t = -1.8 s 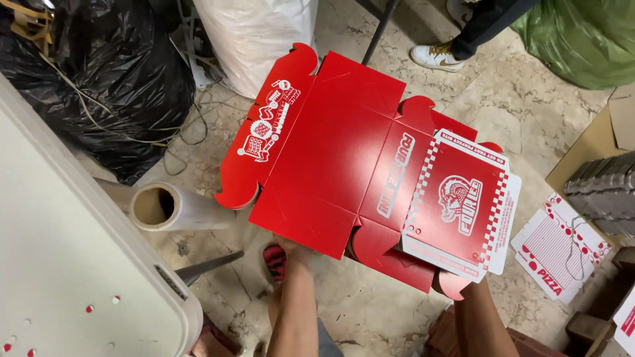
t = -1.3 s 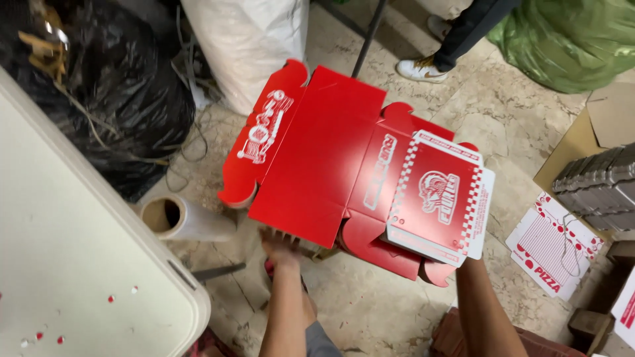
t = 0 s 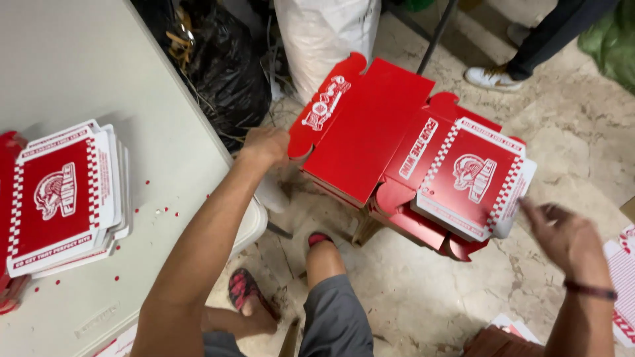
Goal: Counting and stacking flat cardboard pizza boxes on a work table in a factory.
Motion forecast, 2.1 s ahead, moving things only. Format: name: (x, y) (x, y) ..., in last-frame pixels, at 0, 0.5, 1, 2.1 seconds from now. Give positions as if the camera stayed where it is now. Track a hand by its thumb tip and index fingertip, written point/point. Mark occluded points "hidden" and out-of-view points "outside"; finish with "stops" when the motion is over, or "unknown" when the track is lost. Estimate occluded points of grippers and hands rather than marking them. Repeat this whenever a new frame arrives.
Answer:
stack of flat red pizza boxes: (399, 151) (392, 143) (409, 140) (411, 127)
left hand: (284, 159)/(284, 149) (291, 157)/(287, 145) (298, 152)/(294, 146) (282, 349)/(288, 334)
right hand: (520, 196)/(527, 217) (481, 249)/(508, 241) (494, 236)/(503, 241) (430, 284)/(427, 282)

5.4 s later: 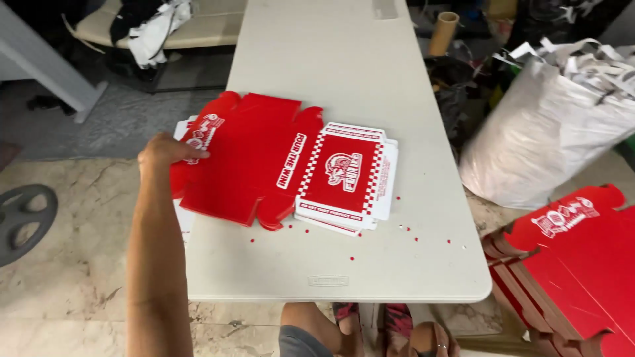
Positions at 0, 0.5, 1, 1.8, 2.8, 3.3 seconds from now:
stack of flat red pizza boxes: (278, 164) (275, 177) (250, 223) outside (436, 276) (450, 261)
left hand: (208, 162)/(175, 148) (196, 154)/(191, 162) (193, 171)/(187, 186) outside/(300, 325) (204, 231)/(225, 213) (198, 181)/(226, 163)

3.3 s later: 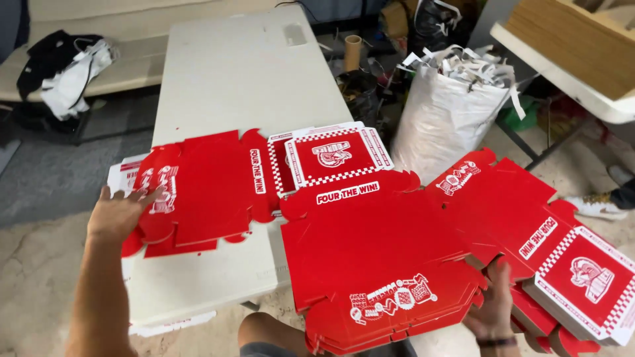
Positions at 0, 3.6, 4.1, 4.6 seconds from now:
stack of flat red pizza boxes: (362, 228) (260, 151) (265, 171) (231, 209)
right hand: (497, 270)/(466, 257) (335, 164)/(346, 148) (340, 170)/(350, 140) (356, 171)/(370, 149)

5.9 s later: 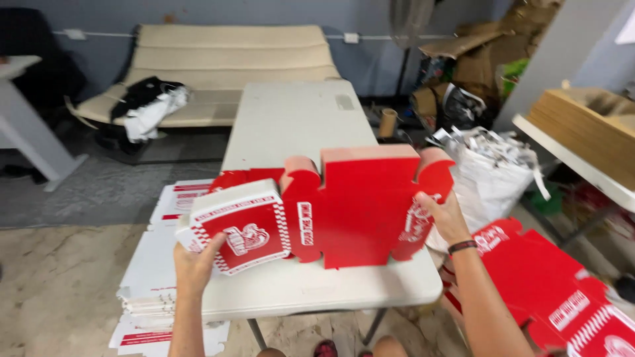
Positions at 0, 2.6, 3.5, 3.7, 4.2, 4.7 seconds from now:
stack of flat red pizza boxes: (317, 213) outside outside outside outside outside
left hand: (222, 236)/(209, 222) outside outside outside outside outside
right hand: (420, 194)/(420, 187) (347, 330)/(377, 342) outside outside outside outside

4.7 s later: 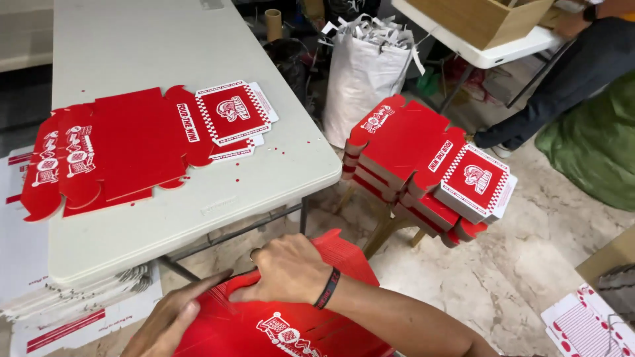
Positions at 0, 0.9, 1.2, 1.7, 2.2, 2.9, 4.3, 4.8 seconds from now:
stack of flat red pizza boxes: (268, 312) (263, 318) (257, 325) (253, 333) (246, 353) (267, 339) (307, 335) (309, 327)
left hand: (197, 293)/(222, 269) (196, 295)/(219, 294) (199, 287)/(217, 291) (208, 295)/(206, 326) (225, 319)/(231, 311) (191, 303)/(204, 298) (155, 337)/(189, 346) (164, 330)/(199, 340)
right hand: (230, 297)/(274, 272) (230, 315)/(274, 280) (227, 317)/(274, 283) (234, 323)/(270, 285) (240, 323)/(285, 290) (225, 330)/(268, 293) (362, 301)/(328, 289) (362, 314)/(331, 289)

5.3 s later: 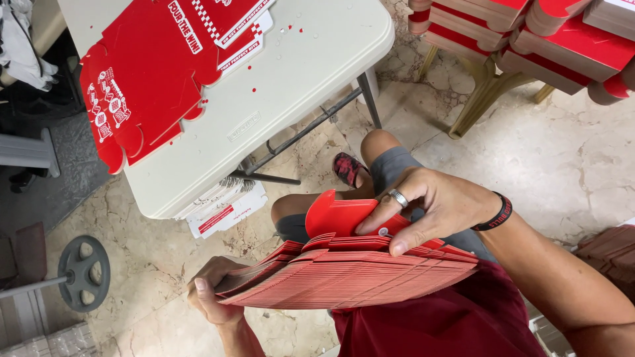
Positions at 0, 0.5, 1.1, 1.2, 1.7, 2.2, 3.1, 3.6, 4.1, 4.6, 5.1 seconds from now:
stack of flat red pizza boxes: (342, 266) (342, 266) (341, 269) (341, 270) (341, 269) (340, 271) (337, 284) (333, 290) (335, 288) (330, 277) (335, 269)
left hand: (200, 280)/(247, 272) (201, 282)/(244, 273) (199, 288)/(243, 280) (199, 289)/(243, 281) (198, 291)/(243, 284) (199, 292)/(243, 286) (191, 316)/(217, 318) (187, 319)/(226, 310) (176, 336)/(209, 318) (195, 304)/(239, 294) (196, 295)/(240, 291)
right hand: (393, 253)/(360, 230) (396, 217)/(358, 240) (392, 275)/(363, 245) (391, 271)/(360, 241) (391, 265)/(359, 235) (392, 265)/(358, 236) (392, 271)/(358, 246) (388, 288)/(356, 263) (379, 268)/(357, 260) (374, 232)/(350, 206) (387, 275)/(356, 240)

